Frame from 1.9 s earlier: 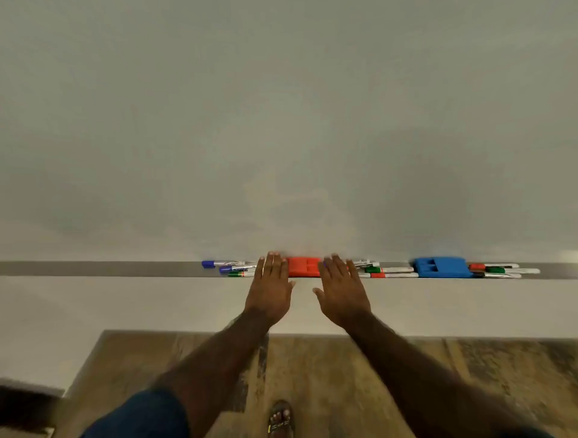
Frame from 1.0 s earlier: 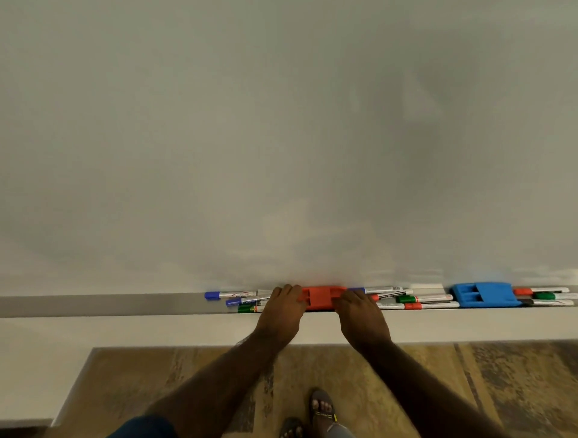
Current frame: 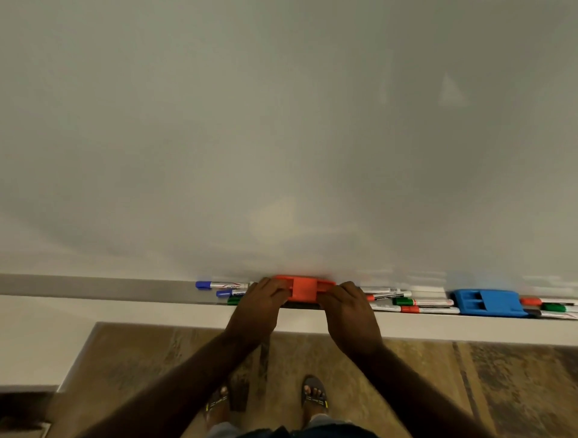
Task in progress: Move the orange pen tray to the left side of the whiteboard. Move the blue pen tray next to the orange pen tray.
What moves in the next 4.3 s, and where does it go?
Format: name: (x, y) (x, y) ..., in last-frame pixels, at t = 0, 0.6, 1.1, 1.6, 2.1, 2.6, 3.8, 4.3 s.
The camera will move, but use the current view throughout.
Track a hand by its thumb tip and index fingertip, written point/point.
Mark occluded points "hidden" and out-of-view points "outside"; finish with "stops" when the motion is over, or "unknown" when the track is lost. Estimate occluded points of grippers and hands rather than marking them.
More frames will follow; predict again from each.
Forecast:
orange plastic pen tray: (304, 289) (169, 285) (97, 284) (101, 284) stops
left hand: (275, 311)/(286, 296) (133, 303)/(133, 292) (56, 298)/(58, 291) (63, 293)/(66, 288) (65, 295)/(68, 286) (110, 286)/(106, 277) (392, 314)/(398, 296) (466, 317)/(462, 296)
right hand: (329, 307)/(322, 307) (187, 297)/(176, 296) (110, 297)/(97, 293) (110, 296)/(101, 294) (106, 295)/(102, 292) (126, 291)/(128, 283) (401, 318)/(417, 306) (502, 327)/(527, 316)

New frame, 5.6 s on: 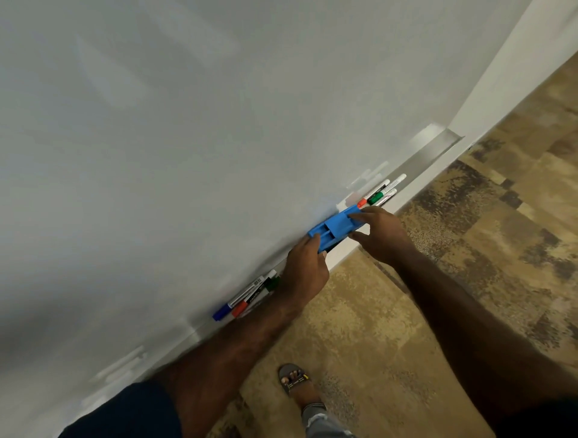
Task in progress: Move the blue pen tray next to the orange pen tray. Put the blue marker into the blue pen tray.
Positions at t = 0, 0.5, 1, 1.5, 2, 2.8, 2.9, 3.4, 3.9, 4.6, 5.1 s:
blue plastic pen tray: (337, 227) (301, 265) (199, 360) outside outside outside outside outside stops
left hand: (322, 252)/(315, 233) (283, 290)/(270, 267) (175, 393)/(154, 361) outside outside outside outside outside outside outside outside
right hand: (350, 234)/(351, 214) (319, 278)/(319, 255) (221, 373)/(215, 344) outside/(70, 435) outside outside outside outside outside (140, 404)/(145, 389) (150, 402)/(150, 391)

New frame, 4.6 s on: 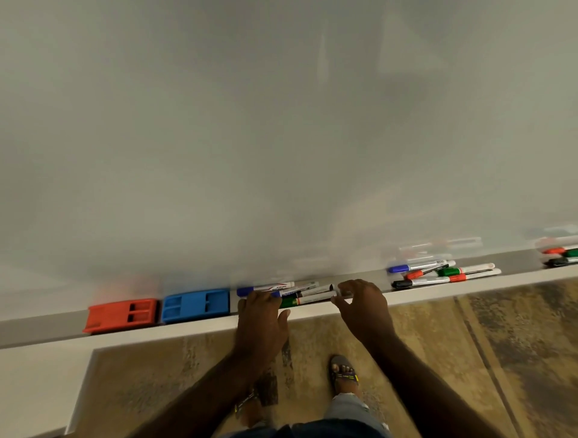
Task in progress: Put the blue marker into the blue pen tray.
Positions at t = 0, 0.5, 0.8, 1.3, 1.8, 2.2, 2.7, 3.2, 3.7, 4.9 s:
green-capped white marker: (307, 299) (313, 299) (342, 294) (381, 289) stops
black-capped white marker: (307, 293) (307, 293) (307, 293) (307, 293) (307, 293) (310, 293) (307, 295) (338, 286) (377, 276) (372, 276)
left hand: (289, 308)/(280, 295) (291, 310)/(287, 296) (322, 308)/(317, 292) (365, 299)/(362, 281) (364, 297)/(356, 287) (303, 298)/(297, 294) (293, 300)/(285, 297) (325, 292)/(319, 291) (367, 275)/(360, 276) (267, 305)/(270, 303)
right hand: (334, 296)/(338, 288) (337, 299)/(337, 292) (369, 295)/(367, 288) (409, 291)/(402, 282) (411, 293)/(405, 282) (364, 284)/(358, 278) (334, 290)/(328, 287) (367, 287)/(361, 281) (412, 280)/(402, 278) (318, 306)/(305, 299)

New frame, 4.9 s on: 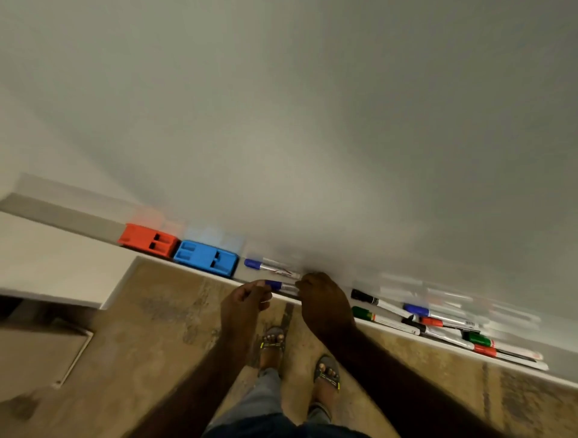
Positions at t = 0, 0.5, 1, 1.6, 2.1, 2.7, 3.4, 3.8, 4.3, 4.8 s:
blue-capped white marker: (273, 269) (273, 269) (273, 269) (267, 268) (267, 277) (300, 306) (352, 329) (359, 334) (362, 334) (364, 333)
blue-capped white marker: (289, 288) (278, 284) (243, 294) (236, 304) (241, 305) (290, 315) (353, 338) (361, 345) (366, 345) (368, 343)
left hand: (261, 286)/(266, 285) (266, 290)/(271, 296) (248, 283)/(256, 274) (235, 292)/(241, 285) (244, 290)/(250, 284) (294, 296)/(298, 289) (349, 319)/(351, 309) (356, 325)/(359, 314) (359, 323)/(364, 314) (362, 321)/(365, 312)
right hand: (311, 308)/(301, 296) (302, 305)/(294, 291) (262, 308)/(259, 295) (285, 292)/(278, 278) (281, 291)/(277, 285) (308, 318)/(311, 309) (457, 342)/(441, 321) (457, 348)/(444, 324) (462, 349)/(449, 327) (440, 336)/(441, 329)

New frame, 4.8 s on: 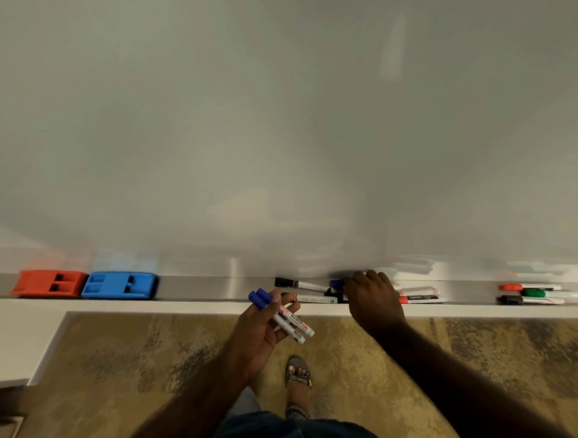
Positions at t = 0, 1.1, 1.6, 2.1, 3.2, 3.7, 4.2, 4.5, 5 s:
blue-capped white marker: (286, 313) (289, 310) (289, 304) (271, 303) (204, 291) stops
blue-capped white marker: (277, 318) (280, 314) (285, 312) (267, 310) (200, 298) stops
blue-capped white marker: (346, 284) (332, 277) (303, 288) (274, 292) (214, 283) (206, 280) stops
left hand: (278, 301)/(282, 294) (281, 297)/(286, 288) (290, 294)/(295, 289) (266, 293)/(272, 289) (184, 286)/(195, 285) (166, 286)/(160, 273) (179, 290)/(174, 273) stops
right hand: (355, 297)/(354, 291) (335, 284)/(334, 275) (300, 292)/(305, 285) (283, 295)/(274, 284) (225, 293)/(227, 285) (215, 287)/(217, 278) (212, 284)/(207, 283) (224, 288)/(216, 287) (223, 288)/(216, 280)

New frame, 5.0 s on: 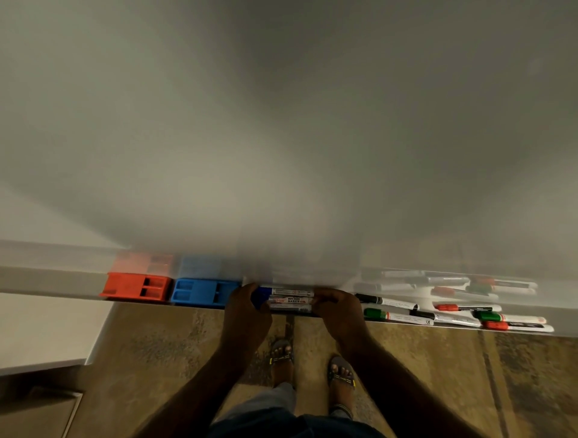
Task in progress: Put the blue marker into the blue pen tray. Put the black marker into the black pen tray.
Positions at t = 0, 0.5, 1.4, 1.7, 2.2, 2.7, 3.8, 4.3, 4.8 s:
green-capped white marker: (397, 318) (397, 318) (391, 318) (396, 319) (454, 316) (544, 315) (563, 317) stops
black-capped white marker: (386, 302) (386, 302) (386, 302) (386, 302) (386, 302) (386, 302) (386, 302) (383, 303) (368, 306)
left hand: (267, 304)/(265, 285) (275, 302)/(270, 284) (380, 327)/(380, 319) (388, 331)/(388, 323) (412, 324)/(416, 321) (436, 323)/(441, 320) (410, 332)/(410, 327) (378, 322)/(379, 319) (378, 308)/(378, 316)
right hand: (314, 304)/(310, 296) (330, 306)/(327, 302) (414, 329)/(400, 310) (415, 327)/(400, 312) (481, 325)/(469, 312) outside/(572, 323) (462, 322)/(454, 312) (400, 324)/(392, 311) (387, 320)/(381, 315)

